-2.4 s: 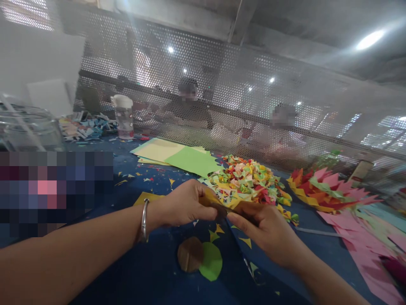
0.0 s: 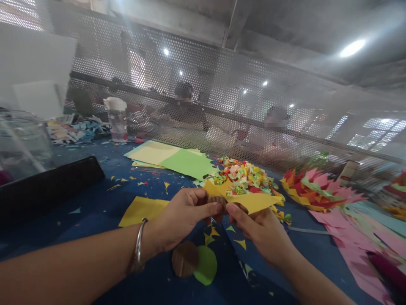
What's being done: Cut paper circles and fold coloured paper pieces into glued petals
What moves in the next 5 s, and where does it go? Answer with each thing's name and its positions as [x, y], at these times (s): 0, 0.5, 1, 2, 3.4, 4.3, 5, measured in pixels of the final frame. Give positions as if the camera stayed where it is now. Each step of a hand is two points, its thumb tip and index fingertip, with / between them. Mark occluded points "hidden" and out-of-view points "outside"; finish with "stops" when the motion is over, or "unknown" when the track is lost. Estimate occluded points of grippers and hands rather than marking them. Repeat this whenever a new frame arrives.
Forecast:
scissors: [240, 208] [240, 206] [242, 205] [242, 206] [238, 206] [232, 212] [231, 214]
left hand: [225, 205]/[222, 213] [225, 205]/[223, 212] [225, 206]/[223, 211] [224, 207]/[222, 210] [225, 213]/[229, 217] [220, 220]/[226, 220] [220, 222]/[219, 226]
right hand: [229, 204]/[235, 222] [229, 204]/[238, 221] [230, 203]/[239, 221] [229, 204]/[240, 224] [229, 206]/[242, 227] [227, 214]/[245, 232] [225, 216]/[242, 233]

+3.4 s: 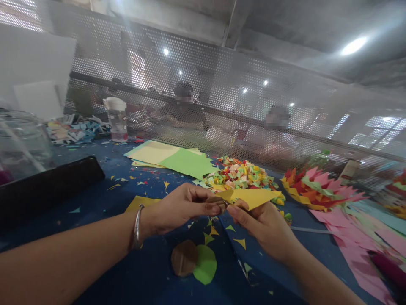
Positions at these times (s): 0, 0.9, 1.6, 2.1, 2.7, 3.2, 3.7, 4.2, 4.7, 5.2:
yellow paper sheet with cut edge: [249, 197] [246, 197] [242, 196] [241, 196] [239, 195] [237, 194] [198, 168] [186, 168] [174, 168] [174, 168]
small brown cardboard circle: [216, 202] [215, 207] [214, 209] [214, 213] [203, 223] [195, 232] [195, 233] [195, 233] [196, 232] [184, 211]
scissors: [237, 205] [231, 211] [230, 213] [230, 213] [235, 205] [238, 207] [243, 203] [243, 207] stops
yellow paper circle: hidden hidden hidden hidden [203, 229] hidden hidden hidden hidden [188, 215]
left hand: [224, 212]/[228, 216] [219, 219]/[225, 219] [219, 221]/[218, 225] [219, 221]/[221, 225] [211, 221]/[207, 221] [210, 227]/[219, 203] [189, 173]/[189, 168] unknown
right hand: [228, 205]/[241, 225] [226, 213]/[244, 231] [224, 215]/[241, 232] [224, 214]/[241, 233] [227, 207]/[241, 224] [225, 209]/[238, 224] [232, 202]/[243, 217] [229, 206]/[239, 218] [230, 205]/[242, 217] [229, 207]/[243, 219]

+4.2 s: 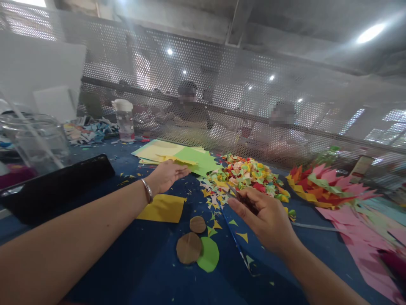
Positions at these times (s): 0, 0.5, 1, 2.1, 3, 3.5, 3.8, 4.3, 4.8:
yellow paper sheet with cut edge: [190, 164] [177, 164] stops
small brown cardboard circle: [198, 225] [199, 223] [188, 205] [172, 195] stops
large brown cardboard circle: [189, 248] [189, 248] [189, 248] [192, 245] [180, 238] [173, 234] stops
green paper circle: [209, 254] [209, 254] [209, 254] [209, 254] [208, 253] [210, 226] [210, 204] [217, 207] [218, 205]
scissors: [243, 200] [246, 200] [244, 201] [239, 203] [228, 220] [230, 226] [222, 224] stops
right hand: [230, 200]/[240, 211] [231, 198]/[243, 210] [230, 201]/[244, 212] [227, 204]/[241, 212] [223, 224]/[234, 230] [224, 228]/[233, 231] [223, 217]/[223, 209] [227, 213]/[227, 222] [225, 211]/[229, 222]

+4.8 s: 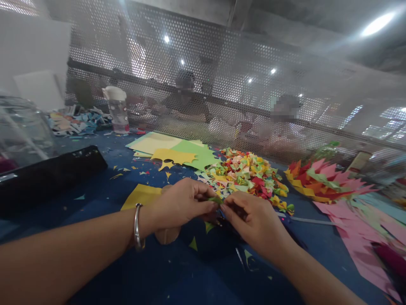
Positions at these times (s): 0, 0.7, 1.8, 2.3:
left hand: [221, 208]/[220, 211] [218, 200]/[216, 208] [218, 202]/[215, 208] [213, 214]/[207, 214]
right hand: [224, 207]/[228, 218] [224, 204]/[227, 214] [222, 206]/[225, 215] [225, 216]/[227, 224]

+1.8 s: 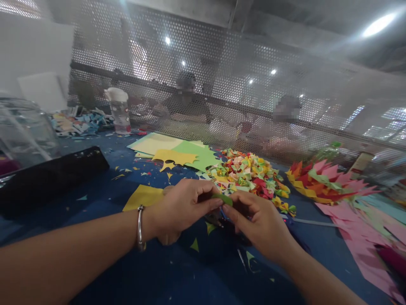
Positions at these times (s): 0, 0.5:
green paper circle: [224, 200] [217, 207]
left hand: [220, 203]/[217, 209] [214, 215]/[208, 215]
right hand: [224, 207]/[227, 216] [227, 216]/[229, 225]

